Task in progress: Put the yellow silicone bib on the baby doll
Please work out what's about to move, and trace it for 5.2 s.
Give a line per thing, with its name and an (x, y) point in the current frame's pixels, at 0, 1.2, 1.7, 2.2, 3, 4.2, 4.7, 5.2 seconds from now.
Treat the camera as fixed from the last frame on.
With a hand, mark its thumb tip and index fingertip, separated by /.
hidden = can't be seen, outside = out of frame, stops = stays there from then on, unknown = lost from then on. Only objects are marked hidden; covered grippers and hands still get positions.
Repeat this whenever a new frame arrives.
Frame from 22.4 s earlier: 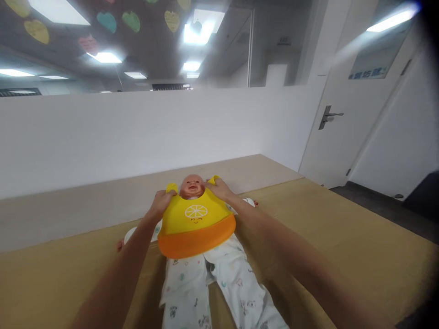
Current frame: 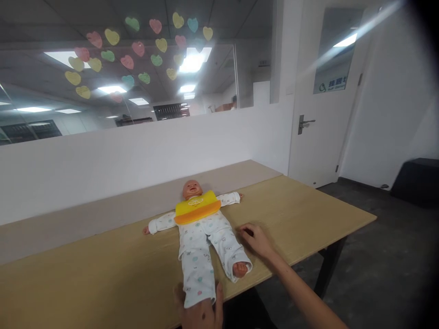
left hand: (206, 300)/(219, 285) (208, 304)/(219, 305) unknown
right hand: (241, 230)/(238, 232) (241, 230)/(238, 233) (242, 230)/(238, 233) (236, 233)/(233, 232) (232, 228)/(232, 230) (236, 233)/(234, 236) stops

